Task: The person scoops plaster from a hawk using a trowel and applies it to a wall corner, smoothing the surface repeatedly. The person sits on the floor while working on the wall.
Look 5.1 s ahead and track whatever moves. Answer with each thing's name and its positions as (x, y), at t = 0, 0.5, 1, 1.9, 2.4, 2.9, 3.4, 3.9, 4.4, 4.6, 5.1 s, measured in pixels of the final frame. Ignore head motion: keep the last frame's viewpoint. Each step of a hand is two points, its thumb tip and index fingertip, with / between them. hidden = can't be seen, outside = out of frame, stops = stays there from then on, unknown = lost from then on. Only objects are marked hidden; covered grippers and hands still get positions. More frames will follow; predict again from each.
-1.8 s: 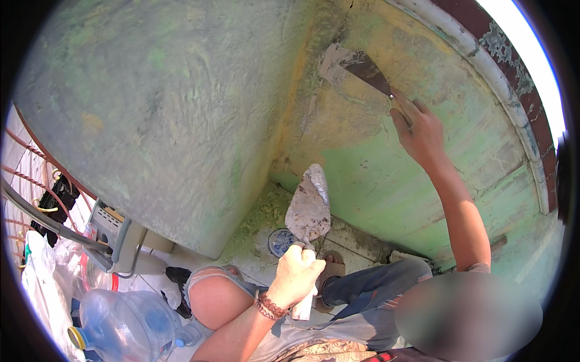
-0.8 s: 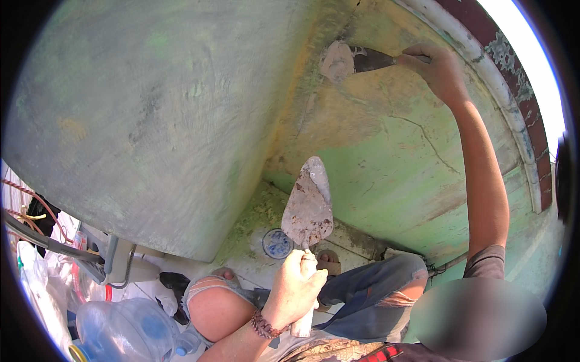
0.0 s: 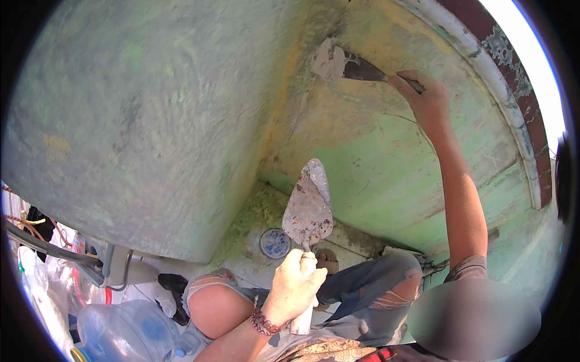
rusty pointed trowel: (307, 224) (308, 223) (307, 224) (301, 226) (293, 224) (293, 222) (301, 228) (299, 230) (294, 229) (296, 229) (302, 225)
putty knife with beige handle: (373, 73) (369, 96) (364, 92) (390, 80) (386, 68) (377, 97) (364, 180) (334, 204) (346, 193) (355, 183) (356, 199)
left hand: (326, 270)/(313, 263) (326, 268)/(312, 265) (327, 268)/(314, 269) (318, 269)/(305, 268) (313, 265)/(301, 264) (311, 266)/(298, 262) (313, 290)/(300, 279) (313, 287)/(302, 280) (307, 289)/(296, 278) (308, 286)/(296, 277) (312, 280)/(304, 273)
right hand: (394, 80)/(399, 77) (388, 108)/(393, 104) (383, 112)/(388, 111) (409, 98)/(413, 97) (408, 82)/(412, 82) (408, 114)/(397, 117) (383, 201)/(361, 199) (346, 216)/(345, 201) (360, 204)/(358, 191) (368, 197)/(367, 184) (367, 211)/(352, 213)

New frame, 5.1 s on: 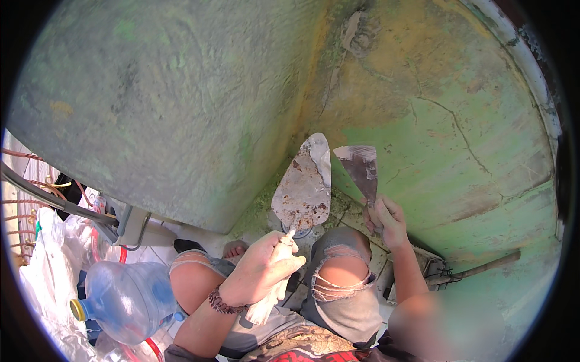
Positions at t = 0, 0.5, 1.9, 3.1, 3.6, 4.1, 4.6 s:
rusty pointed trowel: (300, 205) (297, 206) (284, 200) (283, 199) (273, 197) (283, 196) (290, 210)
putty knife with beige handle: (368, 186) (354, 185) (381, 170) (345, 183) (378, 191) (353, 229) (379, 227)
left hand: (300, 262)/(295, 254) (298, 263)/(293, 254) (282, 262)/(276, 253) (291, 260)/(282, 252) (289, 255)/(278, 248) (287, 257)/(278, 247) (278, 261)/(273, 254)
right hand: (378, 201)/(363, 200) (367, 200)/(370, 189) (388, 178)/(390, 184) (355, 186)/(362, 205) (386, 214)/(373, 213) (375, 251)/(359, 253) (413, 235)/(390, 241)

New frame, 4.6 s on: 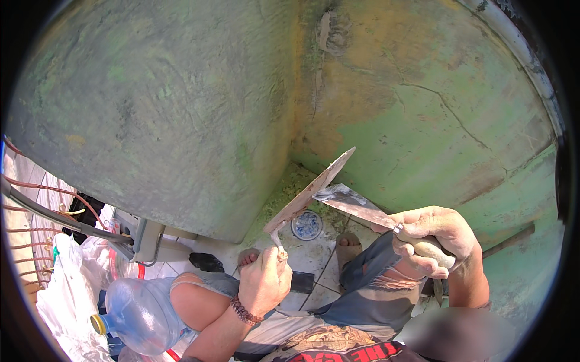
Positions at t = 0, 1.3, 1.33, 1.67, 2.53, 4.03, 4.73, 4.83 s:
rusty pointed trowel: (292, 211) (282, 213) (282, 212) (297, 219) (303, 220) (293, 220) (289, 221) (297, 219)
putty knife with beige handle: (375, 216) (399, 206) (394, 210) (347, 249) (359, 204) (349, 47) (332, 19) (344, 7)
left hand: (285, 261)/(279, 254) (288, 275)/(281, 262) (292, 276)/(283, 264) (303, 280)/(294, 270) (307, 282)/(298, 270) (302, 272)/(293, 260) stops
right hand: (411, 221)/(388, 229) (425, 243)/(393, 219) (415, 248)/(388, 223) (350, 274)/(341, 254) (362, 232)/(352, 214) (370, 41)/(376, 45) outside outside

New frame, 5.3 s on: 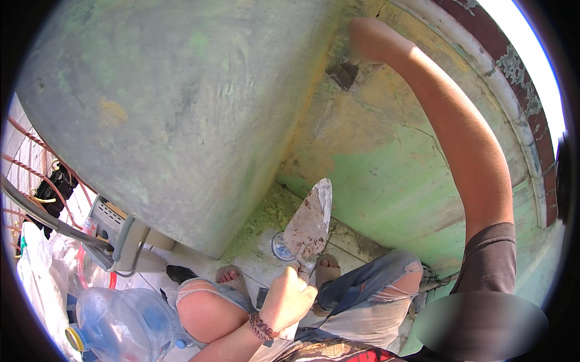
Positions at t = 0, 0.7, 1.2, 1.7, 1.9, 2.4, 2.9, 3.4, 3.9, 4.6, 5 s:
putty knife with beige handle: (349, 70) (348, 81) (365, 57) (369, 39) (376, 28) (358, 53) (337, 74) (359, 48) (346, 55) (350, 54) (362, 73)
left hand: (306, 287)/(295, 275) (310, 285)/(297, 280) (310, 284)/(296, 278) (310, 282)/(300, 273) (309, 280)/(299, 270) (312, 280)/(301, 272) (308, 282)/(301, 263) (315, 279)/(305, 268) (316, 276)/(303, 270) (315, 276)/(305, 268) (313, 277)/(301, 271)
right hand: (357, 56)/(366, 53) (356, 62)/(362, 54) (378, 35)/(384, 33) (381, 12)/(389, 12) (386, 5)/outside (368, 35)/(374, 27) (340, 59)/(348, 50) (366, 29)/(372, 22) (355, 38)/(361, 34) (365, 44)/(375, 41) (372, 58)/(381, 58)

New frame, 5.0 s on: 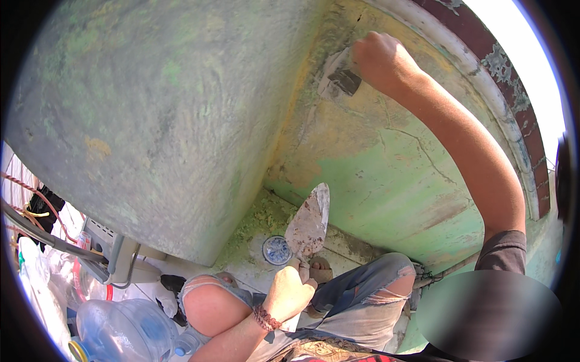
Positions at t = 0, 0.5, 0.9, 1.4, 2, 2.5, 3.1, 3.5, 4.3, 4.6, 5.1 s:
rusty pointed trowel: (305, 236) (307, 236) (305, 238) (300, 237) (308, 238) (299, 238) (303, 239) (297, 244) (296, 243) stops
putty knife with beige handle: (350, 79) (333, 92) (346, 76) (357, 35) (384, 81) (401, 46) (387, 80) (373, 35) (381, 46) (385, 58) (386, 89)
left hand: (308, 280)/(296, 275) (309, 281)/(300, 269) (312, 281)/(303, 272) (308, 280)/(297, 271) (314, 279)/(305, 270) (308, 280)/(296, 275) (312, 279)/(301, 271) (308, 287)/(296, 281) stops
right hand: (359, 64)/(368, 64) (342, 77)/(346, 78) (359, 66)/(367, 61) (371, 14)/(381, 10) (405, 95)/(410, 88) (418, 65)/(425, 58) (391, 100)/(390, 102) (358, 46)/(371, 49) (364, 57)/(374, 61) (376, 70)/(381, 74) (375, 102)/(380, 101)

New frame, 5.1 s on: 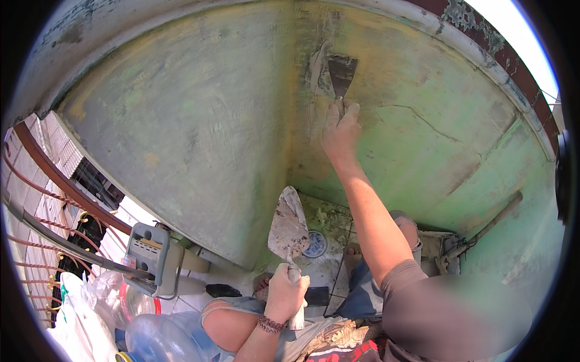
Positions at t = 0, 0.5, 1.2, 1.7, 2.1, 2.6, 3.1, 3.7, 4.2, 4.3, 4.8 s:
putty knife with beige handle: (341, 87) (328, 119) (328, 113) (314, 127) (312, 115) (317, 149) (377, 173) (399, 186) (389, 194) (385, 196) (378, 199)
left hand: (307, 277)/(298, 273) (306, 277)/(298, 274) (306, 278)/(295, 274) (303, 279)/(295, 276) (302, 279)/(293, 275) (304, 279)/(293, 277) (302, 279)/(290, 272) (294, 281)/(282, 274) (298, 284)/(283, 279) (297, 283)/(283, 279) (298, 277)/(286, 274)
right hand: (332, 103)/(341, 99) (323, 133)/(332, 128) (322, 136)/(330, 131) (304, 144)/(317, 138) (303, 135)/(315, 132) (319, 165)/(322, 164) (401, 195)/(373, 197) (418, 203)/(395, 206) (412, 209)/(389, 214) (407, 209)/(384, 216) (401, 210)/(379, 218)

